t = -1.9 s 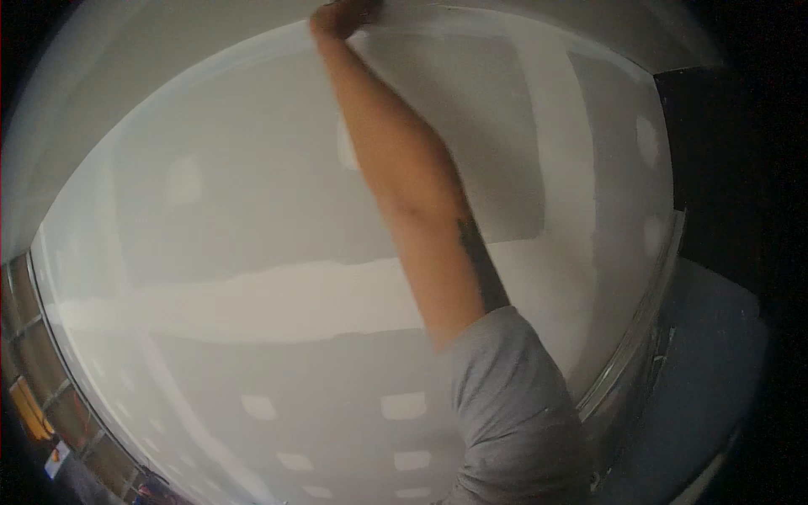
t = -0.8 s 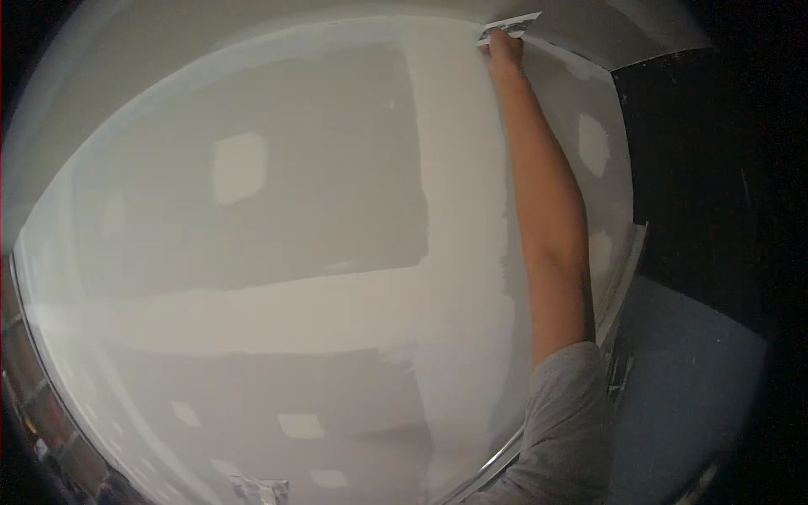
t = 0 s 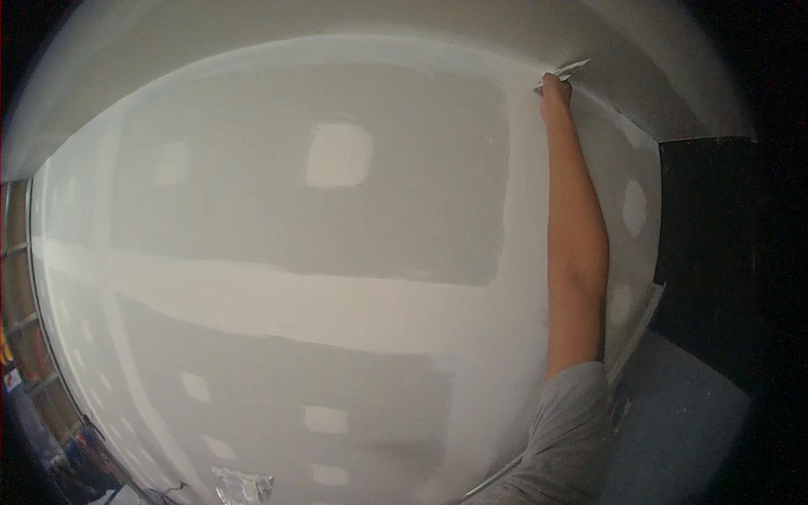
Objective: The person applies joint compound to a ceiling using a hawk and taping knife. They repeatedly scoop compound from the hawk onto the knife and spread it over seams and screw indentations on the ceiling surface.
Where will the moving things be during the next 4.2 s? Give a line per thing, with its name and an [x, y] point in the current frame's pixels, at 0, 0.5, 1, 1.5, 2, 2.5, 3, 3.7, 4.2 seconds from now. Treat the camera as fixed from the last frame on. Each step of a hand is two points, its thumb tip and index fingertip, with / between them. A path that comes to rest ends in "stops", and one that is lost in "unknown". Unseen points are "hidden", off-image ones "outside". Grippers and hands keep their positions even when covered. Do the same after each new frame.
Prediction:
flat rectangular metal scraper: [564, 72] [481, 32] [352, 24] [244, 244] [219, 487] outside outside outside outside
taping knife with yellow handle: [244, 489] [214, 478] [211, 503] outside outside outside outside outside outside
left hand: outside outside/[206, 504] outside outside outside outside outside outside outside
right hand: [547, 75]/[548, 74] [458, 41]/[481, 44] [347, 29]/[369, 22] [226, 228]/[232, 214] [226, 488]/[228, 492] outside [227, 504]/outside outside outside

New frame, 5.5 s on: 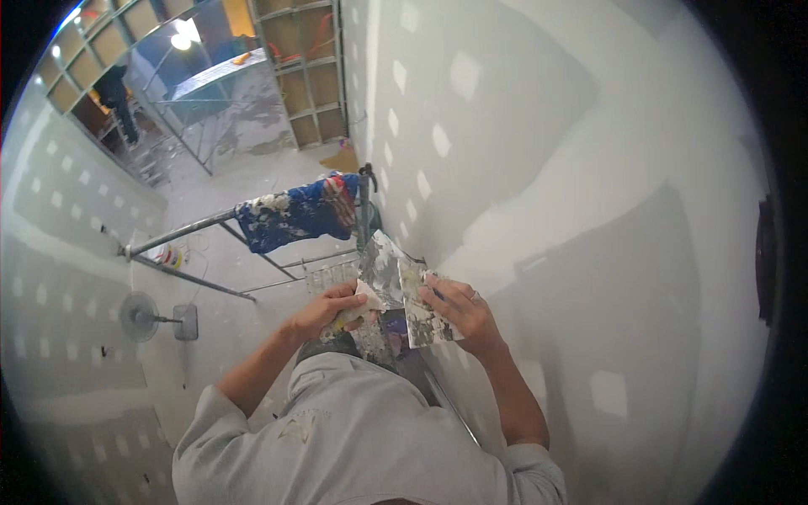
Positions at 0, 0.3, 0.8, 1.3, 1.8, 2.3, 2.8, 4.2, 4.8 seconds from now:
flat rectangular metal scraper: [425, 303] [434, 276] [477, 259] [471, 243] [477, 248] [512, 229] [505, 304] hidden hidden
taping knife with yellow handle: [377, 280] [386, 249] [400, 183] [426, 194] [423, 199] [461, 185] [424, 183] [504, 204] [503, 206]
left hand: [365, 295]/[374, 297] [369, 261]/[377, 266] [376, 185]/[385, 191] [402, 194]/[410, 202] [401, 187]/[409, 199] [438, 177]/[450, 190] [405, 176]/[413, 185] [466, 210]/[472, 218] [472, 206]/[476, 210]
right hand: [436, 320]/[423, 294] [446, 286]/[435, 260] [471, 267]/[483, 262] [463, 250]/[468, 249] [472, 253]/[479, 251] [490, 231]/[520, 239] [493, 311]/[502, 310] unknown

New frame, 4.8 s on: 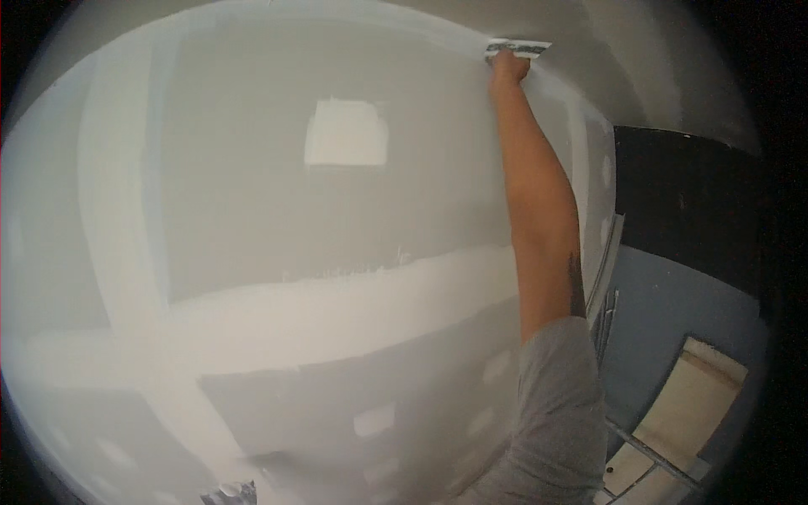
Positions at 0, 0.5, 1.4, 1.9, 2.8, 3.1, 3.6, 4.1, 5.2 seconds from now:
flat rectangular metal scraper: [518, 49] [499, 28] outside [520, 49] [528, 50] [521, 45] [511, 27] outside [510, 41]
taping knife with yellow handle: [232, 495] [229, 503] [147, 503] outside outside outside outside hidden [216, 489]
right hand: [502, 52]/[513, 48] [475, 32]/[485, 35] outside [499, 50]/[503, 53] [513, 48]/[513, 50] [504, 45]/[505, 46] [491, 27]/[494, 28] outside/[424, 1] [499, 44]/[501, 43]

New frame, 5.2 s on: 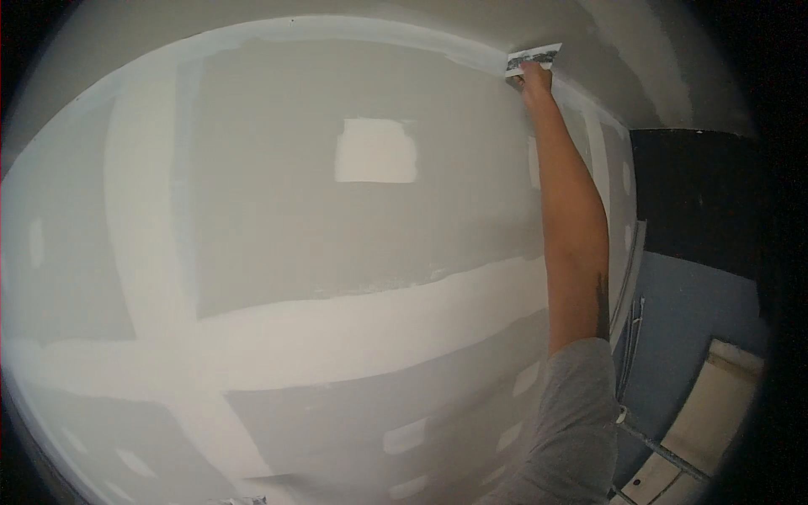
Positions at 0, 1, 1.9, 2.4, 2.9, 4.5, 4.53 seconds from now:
flat rectangular metal scraper: [533, 59] [503, 38] [235, 41] [160, 491] [91, 432] [110, 483] [111, 482]
taping knife with yellow handle: [249, 501] outside [138, 495] [111, 471] [81, 460] [71, 472] [72, 473]
left hand: outside outside outside/[141, 500] [118, 492]/[117, 484] [75, 476]/[75, 465] unknown
right hand: [523, 63]/[524, 61] [487, 37]/[490, 39] [219, 57]/[239, 48] [161, 496]/[163, 487] [90, 436]/[93, 431] [108, 484]/[114, 480] [109, 483]/[115, 479]

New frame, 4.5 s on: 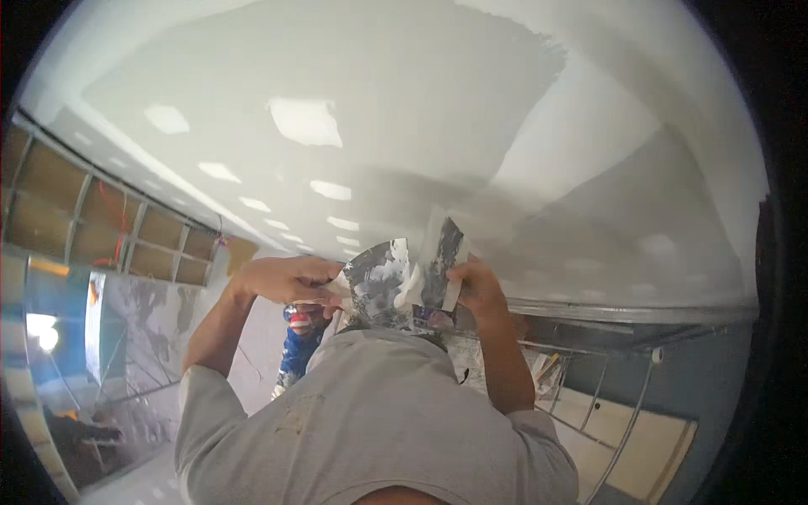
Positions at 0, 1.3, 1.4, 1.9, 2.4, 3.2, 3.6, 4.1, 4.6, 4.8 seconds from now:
flat rectangular metal scraper: [443, 261] [634, 363] [616, 352] [610, 309] [590, 296] [716, 267] hidden hidden hidden hidden
taping knife with yellow handle: [372, 284] [594, 335] [573, 325] [545, 296] [538, 299] [516, 282] [513, 278] [522, 294] [503, 255] [482, 230]
left hand: [340, 298]/[352, 294] [584, 348]/[587, 342] [564, 342]/[568, 336] [533, 319]/[536, 306] [526, 316]/[525, 312] [506, 297]/[511, 280] [502, 296]/[504, 288] [512, 315]/[512, 309] [493, 277]/[495, 273] [472, 255]/[477, 244]
right hand: [453, 271]/[444, 250] [629, 361]/[634, 356] [616, 350]/[619, 347] [609, 324]/[621, 303] [590, 312]/[595, 290] [713, 285]/[719, 273] unknown

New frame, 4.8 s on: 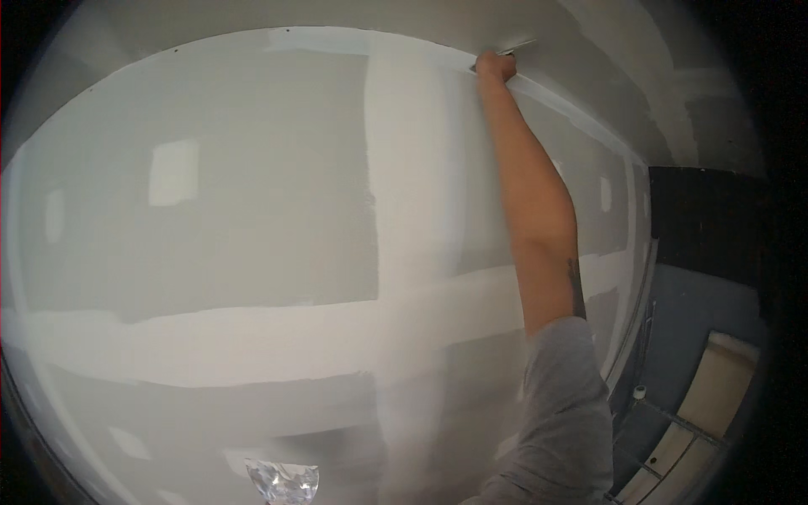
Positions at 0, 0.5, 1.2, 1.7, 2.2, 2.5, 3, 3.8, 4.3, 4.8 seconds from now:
flat rectangular metal scraper: [505, 53] [465, 18] [332, 400] [287, 401] [395, 53] [413, 24] [432, 39] [248, 351] [464, 12] outside
taping knife with yellow handle: [284, 486] [226, 473] [230, 385] [209, 414] [196, 446] [198, 429] [213, 407] [223, 347] [181, 317] [173, 315]
left hand: outside/[291, 502] [221, 501]/[230, 487] [237, 427]/[235, 410] [205, 453]/[206, 441] [195, 477]/[197, 471] [195, 454]/[199, 454] [210, 431]/[213, 430] [206, 356]/[224, 360] [163, 327]/[181, 326] [154, 320]/[170, 331]
right hand: [491, 56]/[498, 56] [446, 22]/[458, 25] [347, 404]/[346, 389] [299, 410]/[304, 383] [374, 60]/[391, 64] [403, 27]/[410, 27] [411, 39]/[420, 41] [263, 343]/[232, 333] [451, 19]/[469, 25] outside

